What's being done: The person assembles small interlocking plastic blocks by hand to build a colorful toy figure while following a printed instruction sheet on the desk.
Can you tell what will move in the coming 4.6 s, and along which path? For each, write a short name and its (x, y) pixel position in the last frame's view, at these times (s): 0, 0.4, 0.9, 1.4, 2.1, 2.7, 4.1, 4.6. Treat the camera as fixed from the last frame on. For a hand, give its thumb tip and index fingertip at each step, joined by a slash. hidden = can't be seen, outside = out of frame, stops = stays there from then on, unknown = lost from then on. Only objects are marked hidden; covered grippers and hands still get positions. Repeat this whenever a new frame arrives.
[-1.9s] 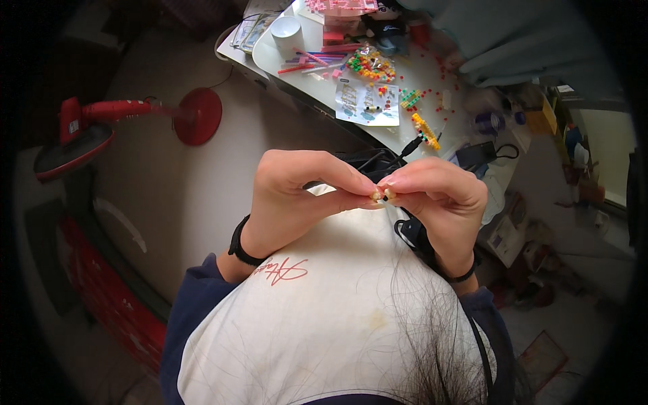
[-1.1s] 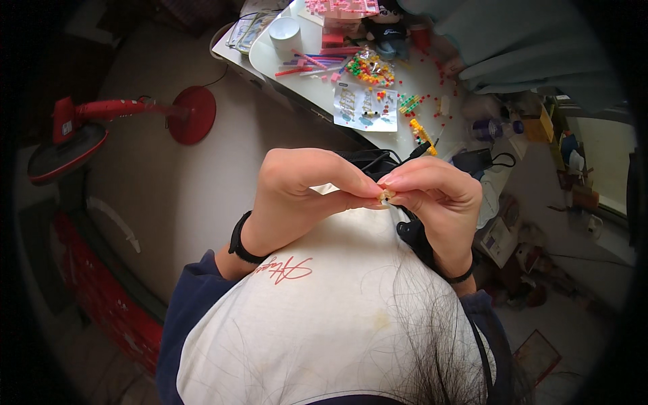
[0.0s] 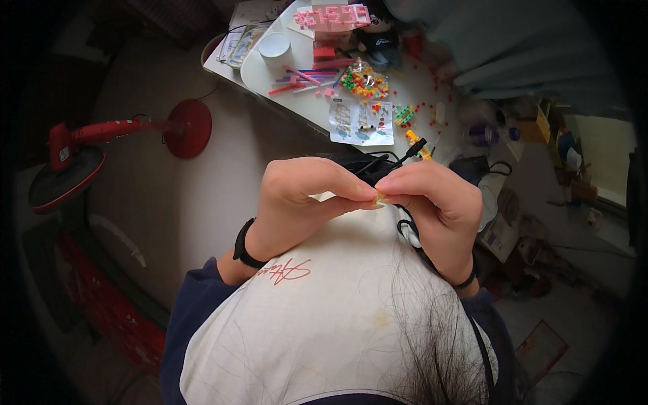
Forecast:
small cream block assembly: (381, 198) (374, 194) (373, 200) (377, 214) (379, 222) (372, 222) (381, 229) (381, 232)
left hand: (367, 206)/(368, 192) (357, 195)/(362, 184) (354, 208)/(355, 195) (357, 221)/(360, 210) (361, 224)/(366, 215) (356, 230)/(354, 219) (363, 235)/(367, 227) (367, 236)/(368, 226)
right hand: (393, 194)/(390, 185) (390, 187)/(385, 177) (385, 199)/(384, 187) (383, 210)/(381, 200) (396, 217)/(393, 211) (383, 221)/(380, 211) (395, 221)/(391, 217) (396, 224)/(389, 221)

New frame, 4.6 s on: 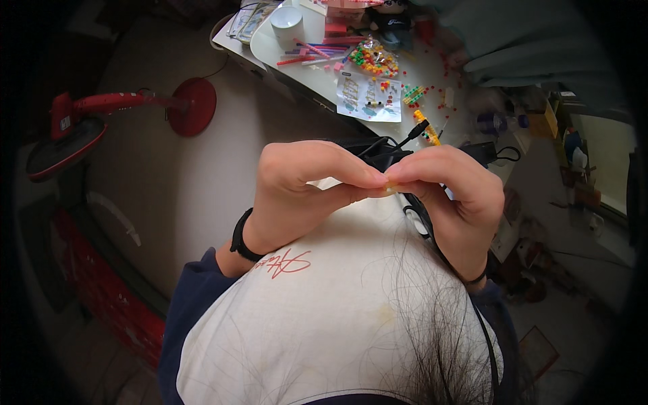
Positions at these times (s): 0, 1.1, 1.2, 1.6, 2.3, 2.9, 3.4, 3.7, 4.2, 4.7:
small cream block assembly: (391, 187) (391, 190) (387, 190) (387, 195) (385, 201) (382, 209) (378, 203) (381, 210) (376, 206) (373, 196)
left hand: (375, 194)/(377, 179) (376, 199)/(379, 181) (374, 199)/(377, 182) (363, 203)/(367, 189) (363, 210)/(367, 197) (362, 210)/(369, 201) (361, 206)/(365, 196) (367, 215)/(366, 202) (368, 209)/(375, 195) (362, 197)/(366, 183)
right hand: (407, 180)/(402, 172) (401, 190)/(397, 172) (399, 190)/(395, 173) (394, 196)/(391, 184) (390, 198)/(387, 188) (400, 199)/(391, 196) (389, 205)/(385, 190) (381, 208)/(371, 199) (375, 210)/(379, 204) (370, 200)/(371, 190)

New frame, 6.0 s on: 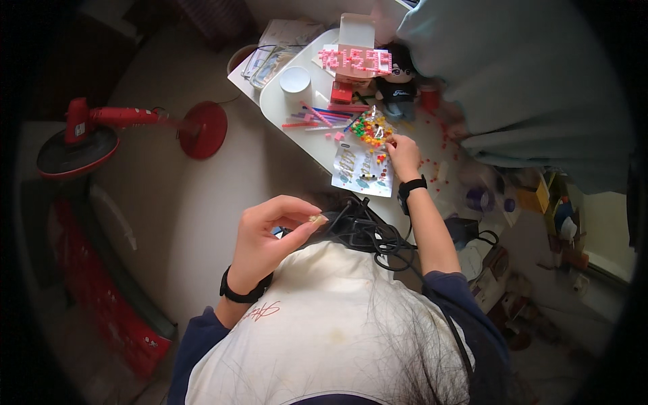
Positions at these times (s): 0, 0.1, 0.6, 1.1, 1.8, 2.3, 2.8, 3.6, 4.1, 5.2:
small cream block assembly: (317, 219) (319, 212) (315, 194) (313, 192) (318, 197) (315, 199) (310, 201) (315, 219) (328, 259) (311, 275)
tiny cream block: hidden hidden hidden hidden hidden hidden hidden (396, 139) (360, 253) (334, 279)
left hand: (315, 225)/(314, 212) (317, 218)/(316, 206) (311, 198)/(313, 186) (309, 197)/(309, 186) (314, 202)/(315, 191) (312, 203)/(312, 192) (305, 205)/(306, 194) (314, 228)/(311, 213) (331, 265)/(324, 253) (303, 280)/(302, 263)
right hand: (386, 143)/(389, 141) (385, 143)/(388, 142) (385, 145)/(388, 144) (385, 146)/(389, 143) (383, 146)/(388, 143) (382, 143)/(386, 141) (380, 142)/(384, 142) (397, 138)/(398, 136) (357, 261)/(353, 241) (334, 279)/(326, 269)

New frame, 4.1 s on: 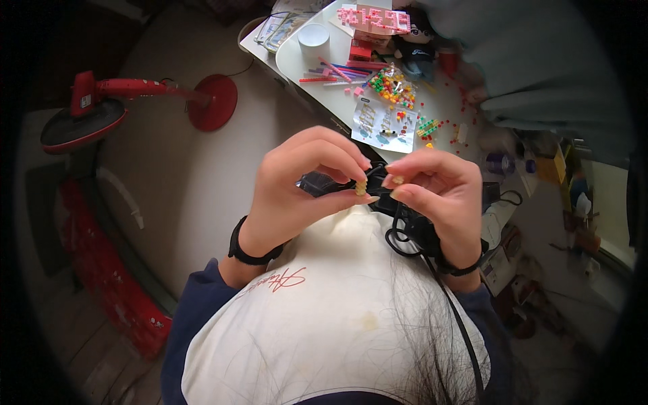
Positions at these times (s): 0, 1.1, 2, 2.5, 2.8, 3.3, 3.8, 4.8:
small cream block assembly: (361, 187) (343, 204) (350, 220) (350, 218) (354, 214) (395, 188) (417, 148) hidden
tiny cream block: (398, 179) (371, 206) (357, 219) hidden hidden hidden hidden hidden
left hand: (363, 198)/(358, 177) (332, 214)/(334, 185) (340, 227)/(339, 205) (337, 221)/(339, 204) (338, 218)/(339, 200) (347, 214)/(360, 180) (344, 179)/(356, 156) (366, 144)/(374, 129)
right hand: (394, 189)/(391, 165) (371, 208)/(363, 191) (358, 220)/(356, 210) (367, 214)/(359, 207) (368, 216)/(360, 197) (396, 191)/(398, 192) (413, 147)/(417, 152) (400, 97)/(402, 96)

